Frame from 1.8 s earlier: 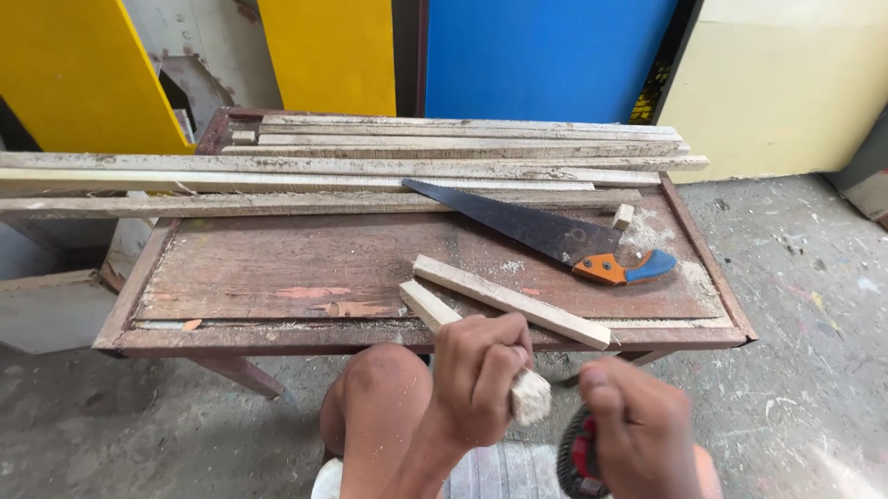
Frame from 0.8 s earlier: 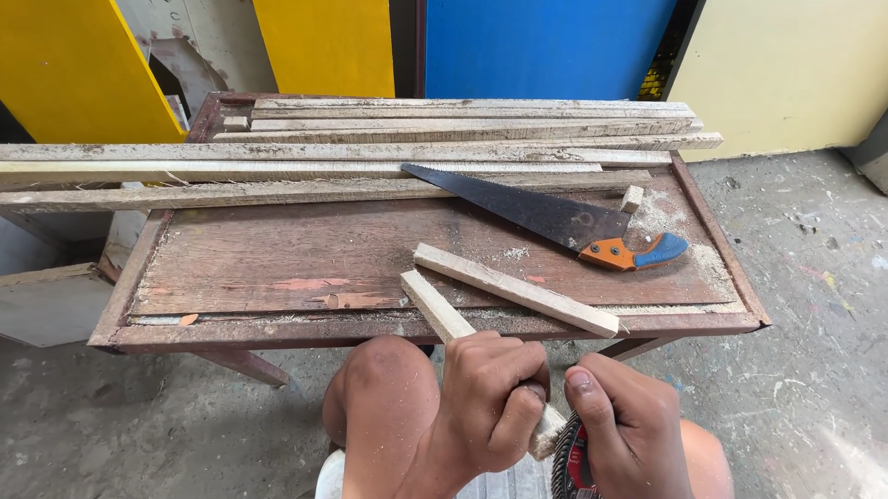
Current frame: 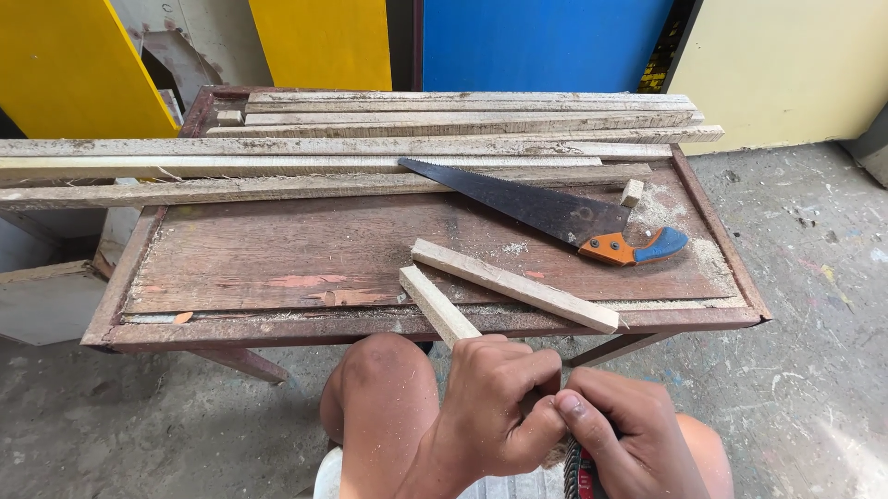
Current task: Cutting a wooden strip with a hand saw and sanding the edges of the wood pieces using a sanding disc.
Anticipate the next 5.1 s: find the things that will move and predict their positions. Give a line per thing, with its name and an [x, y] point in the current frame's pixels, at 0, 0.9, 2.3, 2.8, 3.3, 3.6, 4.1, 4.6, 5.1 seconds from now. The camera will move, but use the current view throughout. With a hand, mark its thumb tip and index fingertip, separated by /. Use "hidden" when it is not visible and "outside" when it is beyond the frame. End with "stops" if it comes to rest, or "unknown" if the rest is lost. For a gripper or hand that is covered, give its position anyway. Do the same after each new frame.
short pale wooden stick: [473, 349] [479, 352] [440, 329] [429, 313] [361, 299] stops
round flap sanding disc with red label: [583, 467] [596, 469] [562, 459] [556, 447] [605, 450] [599, 449] [567, 388] stops
left hand: [556, 400]/[531, 401] [566, 407]/[539, 403] [502, 335]/[506, 356] [490, 298]/[491, 322] [598, 400]/[584, 367] [586, 409]/[576, 404] [551, 356]/[548, 360] [550, 356]/[548, 360] [538, 358]/[537, 352]
right hand: [563, 396]/[591, 432] [564, 418]/[596, 439] [611, 386]/[572, 415] [584, 377]/[558, 408] [641, 388]/[568, 411] [632, 390]/[557, 403] [608, 395]/[531, 385] [595, 396]/[525, 387] [591, 398]/[529, 386]

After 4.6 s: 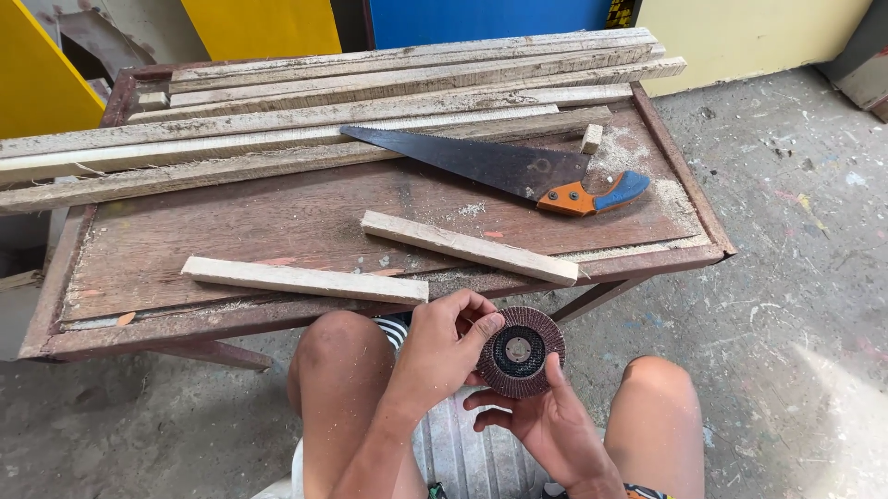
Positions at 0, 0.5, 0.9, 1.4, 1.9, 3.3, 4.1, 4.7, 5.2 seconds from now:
round flap sanding disc with red label: [519, 351] [517, 352] [525, 345] [518, 337] [512, 340] [517, 336] [536, 330] [535, 351] [526, 359]
left hand: [499, 319]/[499, 323] [491, 322]/[493, 316] [512, 352]/[519, 340] [503, 339]/[506, 338] [492, 325]/[490, 337] [513, 340]/[517, 331] [509, 357]/[512, 345] [517, 320]/[510, 347] [508, 310]/[515, 326]
right hand: [552, 353]/[484, 352] [547, 356]/[488, 350] [514, 396]/[502, 354] [509, 388]/[552, 320] [515, 374]/[520, 356] [524, 379]/[518, 337] [543, 382]/[540, 328] [535, 369]/[533, 362] [533, 375]/[529, 378]

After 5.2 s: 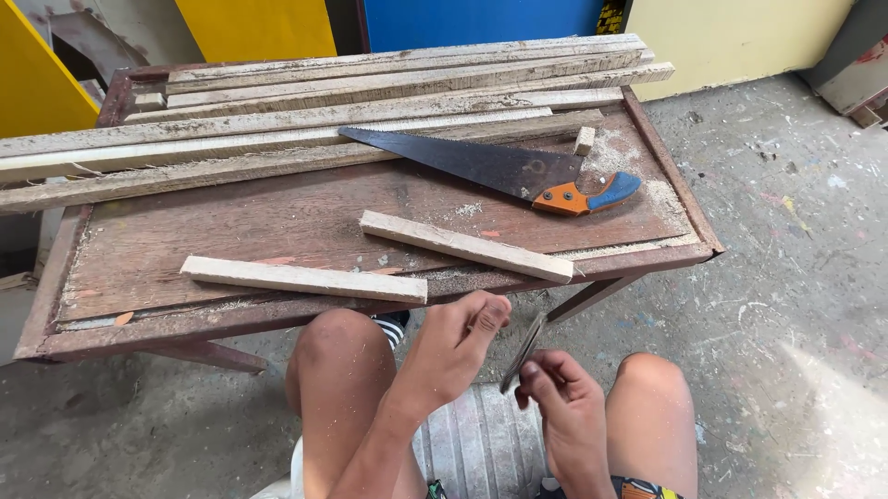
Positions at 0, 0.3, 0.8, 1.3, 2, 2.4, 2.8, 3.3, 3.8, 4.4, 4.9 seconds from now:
short pale wooden stick: [304, 280] [304, 280] [304, 280] [304, 280] [304, 280] [304, 280] [308, 277] [308, 282] [338, 292] [373, 294] [394, 309]
round flap sanding disc with red label: [523, 352] [526, 351] [523, 353] [522, 354] [525, 358] [541, 355] [543, 353] [559, 353] [562, 358] [549, 387] [518, 394]
left hand: [507, 302]/[513, 318] [529, 333]/[539, 318] [507, 318]/[521, 337] [513, 316]/[522, 346] [522, 333]/[551, 329] [522, 340]/[521, 318] [434, 293]/[427, 286] [428, 318]/[408, 301] [452, 323]/[440, 327] [489, 331]/[459, 324] [474, 332]/[472, 342]
right hand: [530, 368]/[526, 370] [519, 376]/[524, 360] [513, 384]/[552, 334] [498, 396]/[548, 330] [509, 396]/[553, 336] [554, 358]/[524, 331] [594, 341]/[521, 325] [609, 342]/[538, 325] [619, 345]/[541, 326] [604, 406]/[532, 340] [485, 448]/[530, 346]

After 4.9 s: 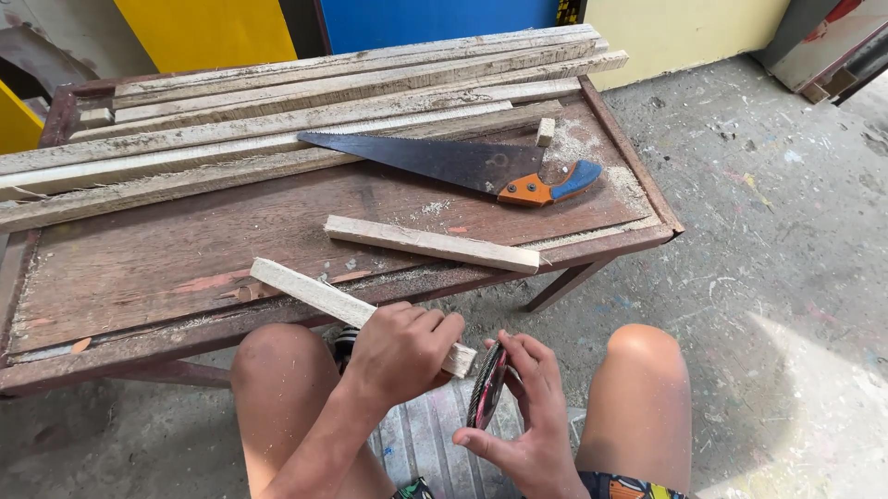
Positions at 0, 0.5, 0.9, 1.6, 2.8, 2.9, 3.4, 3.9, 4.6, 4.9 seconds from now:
round flap sanding disc with red label: [487, 388] [477, 389] [482, 380] [483, 380] [465, 407] [465, 419] [463, 402] [470, 382] [483, 361] [477, 399]
left hand: [443, 330]/[442, 340] [440, 322]/[439, 343] [442, 323]/[439, 345] [441, 333]/[445, 343] [467, 321]/[438, 348] [474, 327]/[441, 350] [461, 324]/[440, 347] [449, 308]/[441, 338] [473, 314]/[440, 334] [472, 309]/[443, 333]
right hand: [457, 444]/[497, 340] [440, 438]/[487, 344] [444, 438]/[490, 339] [450, 441]/[495, 343] [433, 467]/[481, 358] [436, 466]/[476, 362] [427, 464]/[482, 344] [428, 442]/[487, 332] [439, 435]/[490, 322] [447, 428]/[498, 322]

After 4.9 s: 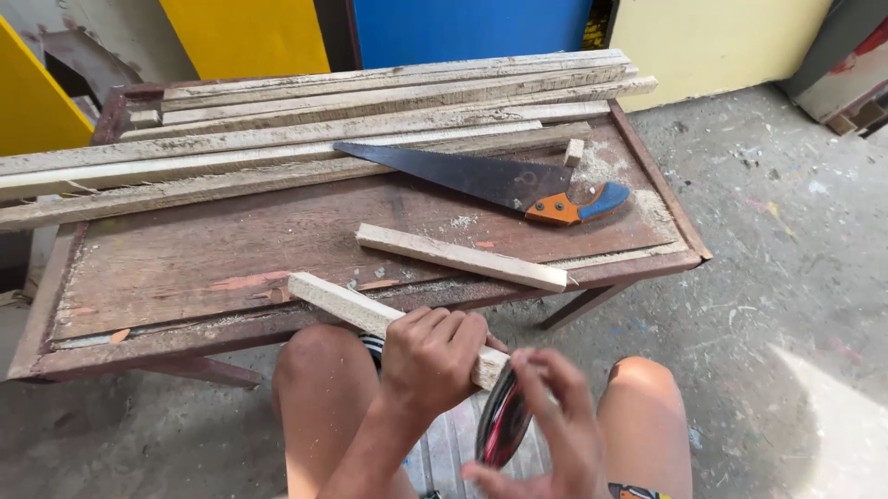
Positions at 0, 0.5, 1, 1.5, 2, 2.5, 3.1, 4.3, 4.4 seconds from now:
short pale wooden stick: [395, 326] [395, 321] [395, 316] [390, 317] [385, 318] [386, 322] [361, 315] [379, 314] [377, 315]
round flap sanding disc with red label: [505, 413] [512, 391] [520, 365] [495, 410] [531, 366] [517, 358] [530, 374] [498, 415] [497, 414]
left hand: [503, 323]/[472, 345] [509, 329]/[475, 347] [511, 322]/[476, 342] [498, 317]/[465, 339] [489, 328]/[462, 352] [502, 345]/[465, 355] [457, 327]/[435, 354] [451, 400]/[428, 370] [444, 399]/[426, 364]
right hand: [473, 441]/[529, 338] [475, 448]/[528, 344] [484, 426]/[534, 330] [463, 441]/[520, 335] [502, 418]/[543, 311] [491, 414]/[534, 320] [511, 401]/[527, 332] [478, 447]/[482, 390] [478, 447]/[482, 390]

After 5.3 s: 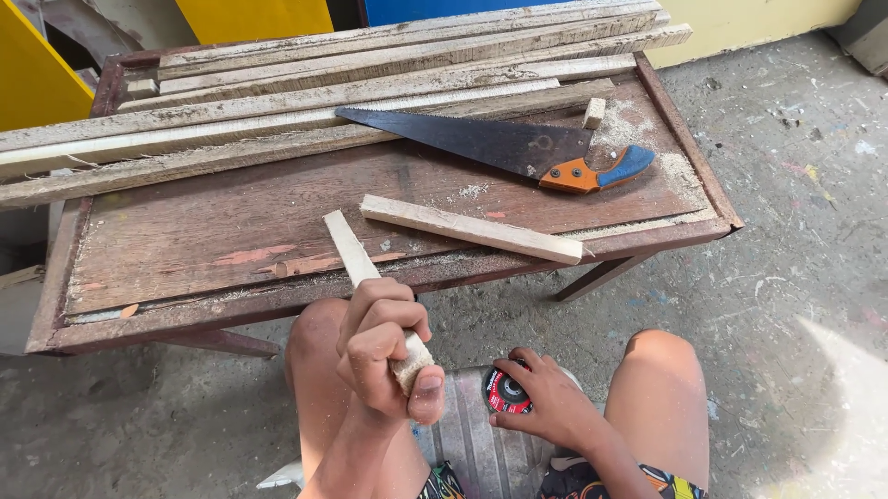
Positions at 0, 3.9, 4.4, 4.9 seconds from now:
short pale wooden stick: [372, 287] [420, 281] [380, 260] [323, 254]
round flap sanding disc with red label: [511, 388] hidden hidden [755, 495]
left hand: [429, 371]/[400, 353] [526, 341]/[505, 345] [480, 309]/[463, 315] [371, 245]/[381, 251]

